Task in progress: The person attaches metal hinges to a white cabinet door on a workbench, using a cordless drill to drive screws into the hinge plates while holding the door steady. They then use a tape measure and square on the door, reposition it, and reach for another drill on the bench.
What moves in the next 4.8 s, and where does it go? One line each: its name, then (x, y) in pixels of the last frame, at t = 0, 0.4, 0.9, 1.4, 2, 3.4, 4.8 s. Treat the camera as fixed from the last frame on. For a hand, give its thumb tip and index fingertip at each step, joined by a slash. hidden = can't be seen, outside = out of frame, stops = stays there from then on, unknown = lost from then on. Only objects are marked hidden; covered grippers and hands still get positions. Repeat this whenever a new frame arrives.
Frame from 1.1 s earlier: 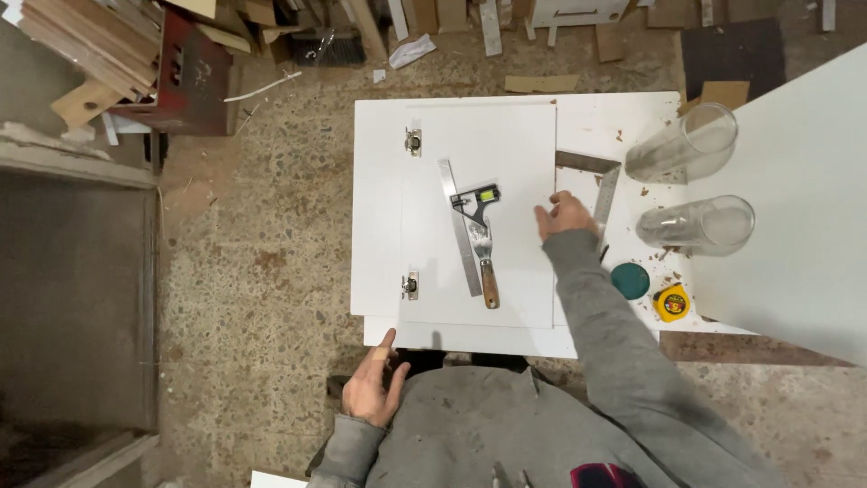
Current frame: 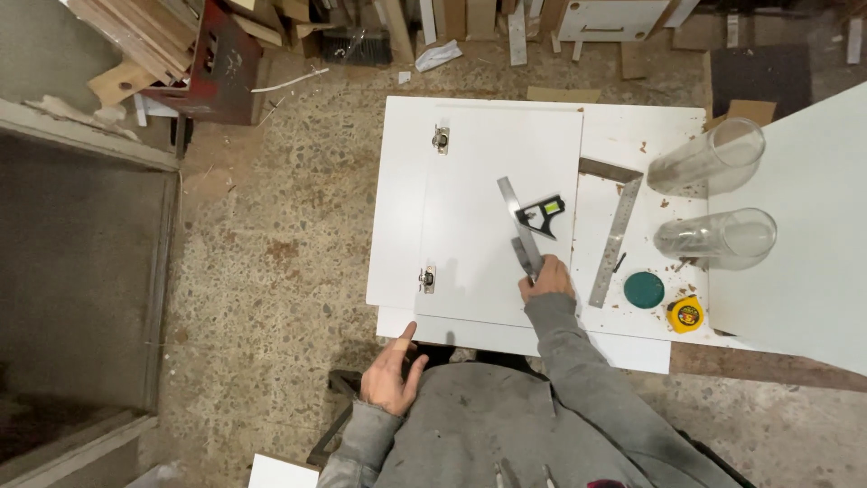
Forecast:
white cabinet door with two hinges: (499, 217) (499, 217) (499, 217) (500, 232) (488, 233) (448, 424) (557, 364)
combination square with black head: (528, 224) (551, 241) (585, 253) (601, 257) stops
putty knife with wooden handle: (528, 266) (561, 280) (592, 293) (600, 304) stops
L-shaped metal try square: (625, 207) (625, 207) (625, 219) (641, 215) stops
left hand: (423, 359)/(412, 321) (430, 357)/(421, 319) (420, 357)/(411, 321) (432, 310)/(409, 284) (436, 312)/(408, 293) (330, 384)/(334, 360) (424, 203)/(427, 173)
right hand: (522, 280)/(548, 258) (553, 291)/(570, 275) (581, 299)/(607, 285) (544, 326)/(575, 306) (529, 324)/(570, 313) (629, 372)/(615, 400) (563, 391)/(595, 394)

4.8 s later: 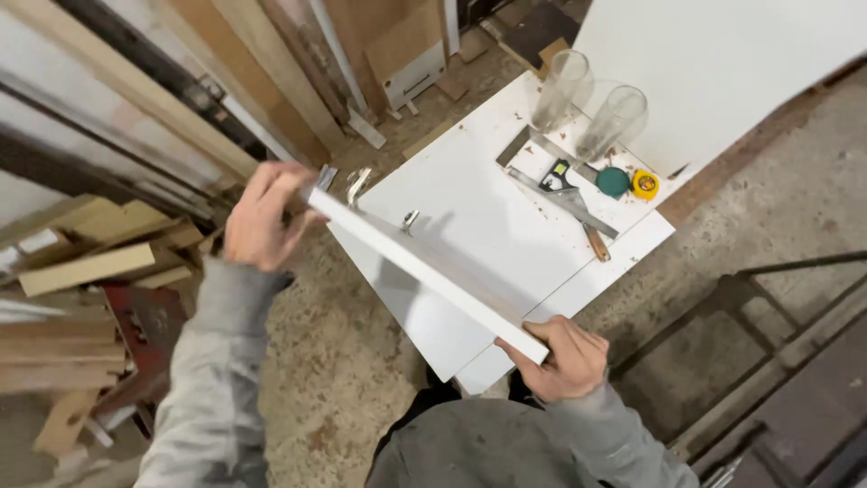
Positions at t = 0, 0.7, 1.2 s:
white cabinet door with two hinges: (433, 271) (503, 271) (506, 187)
left hand: (330, 222)/(321, 195) (516, 225)/(510, 182) (522, 157)/(515, 133)
right hand: (504, 338)/(531, 330) (499, 384)/(536, 370) outside

